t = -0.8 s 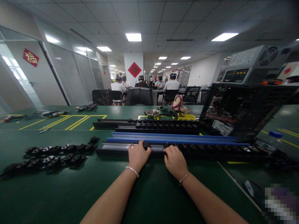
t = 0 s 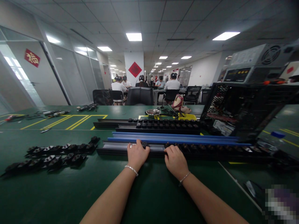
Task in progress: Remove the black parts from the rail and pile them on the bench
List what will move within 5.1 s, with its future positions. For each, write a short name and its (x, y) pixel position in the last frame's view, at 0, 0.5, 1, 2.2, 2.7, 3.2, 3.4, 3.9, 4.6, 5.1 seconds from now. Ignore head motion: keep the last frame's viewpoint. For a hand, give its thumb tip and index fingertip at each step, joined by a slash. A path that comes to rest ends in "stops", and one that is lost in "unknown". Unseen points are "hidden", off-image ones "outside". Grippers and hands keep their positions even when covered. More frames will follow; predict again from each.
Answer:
black plastic clip part: (145, 144) (144, 144) (142, 144) (140, 145) (138, 145) (137, 144) (136, 145) (135, 145) (133, 144) (132, 144)
left hand: (146, 146)/(141, 143) (146, 146)/(140, 143) (144, 146)/(139, 143) (142, 147)/(137, 144) (140, 146)/(136, 143) (138, 146)/(135, 144) (138, 146)/(135, 143) (136, 146)/(133, 143) stops

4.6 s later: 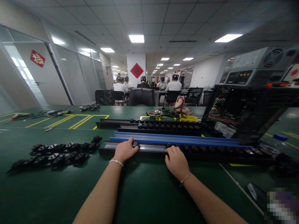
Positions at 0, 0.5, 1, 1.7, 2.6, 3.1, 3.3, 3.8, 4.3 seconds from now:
black plastic clip part: (135, 144) (134, 144) (134, 144) (133, 144) (132, 144) (130, 144) (130, 144) stops
left hand: (136, 146)/(133, 144) (136, 146)/(133, 144) (135, 146)/(132, 144) (135, 146)/(132, 144) (134, 146)/(131, 144) (132, 146)/(130, 144) (131, 146)/(129, 144) stops

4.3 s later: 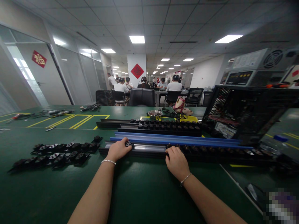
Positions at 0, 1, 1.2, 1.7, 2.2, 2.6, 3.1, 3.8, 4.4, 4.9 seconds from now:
black plastic clip part: (128, 144) (125, 144) (125, 144) (124, 144) (124, 143) (122, 143) (120, 143) (119, 143) (118, 143) (117, 142)
left hand: (130, 146)/(127, 144) (128, 146)/(125, 145) (127, 146)/(124, 144) (126, 146)/(123, 144) (126, 146)/(123, 144) (125, 145)/(122, 144) (123, 145)/(120, 144) (122, 145)/(119, 144) (121, 144)/(118, 143) (120, 143)/(117, 143)

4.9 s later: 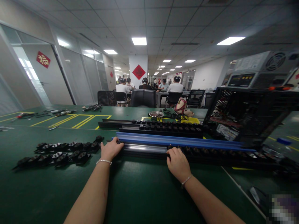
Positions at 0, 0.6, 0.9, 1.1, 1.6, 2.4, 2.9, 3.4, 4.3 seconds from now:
black plastic clip part: (119, 142) (116, 142) (115, 141) (114, 141) (113, 142) (113, 141) (112, 141) (109, 142) (103, 141)
left hand: (122, 143)/(119, 143) (119, 142)/(116, 142) (118, 142)/(114, 142) (118, 142)/(114, 143) (117, 142)/(113, 141) (116, 142)/(112, 141) (115, 141)/(110, 141) (113, 142)/(109, 141) (106, 142)/(103, 139)

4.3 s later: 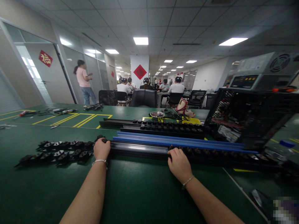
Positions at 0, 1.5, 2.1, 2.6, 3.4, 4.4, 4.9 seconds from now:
black plastic clip part: (171, 147) (171, 147) (173, 149) (172, 150) (171, 149) (163, 149) (165, 151)
left hand: (108, 141)/(105, 139) (108, 141)/(107, 136) (167, 157)/(172, 147) (172, 166)/(178, 153) (174, 165)/(177, 152) (166, 162)/(169, 151) (167, 162)/(169, 152)
right hand: (171, 157)/(168, 155) (171, 157)/(168, 156) (173, 161)/(170, 157) (184, 162)/(182, 159) (183, 164)/(182, 155) (184, 163)/(182, 155) (182, 160)/(184, 157)

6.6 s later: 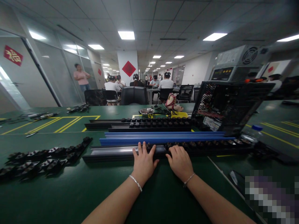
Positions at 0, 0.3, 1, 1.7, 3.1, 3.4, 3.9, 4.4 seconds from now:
black plastic clip part: (149, 147) (148, 147) (144, 147) (141, 147) (133, 148) (131, 147) (128, 148) (126, 147)

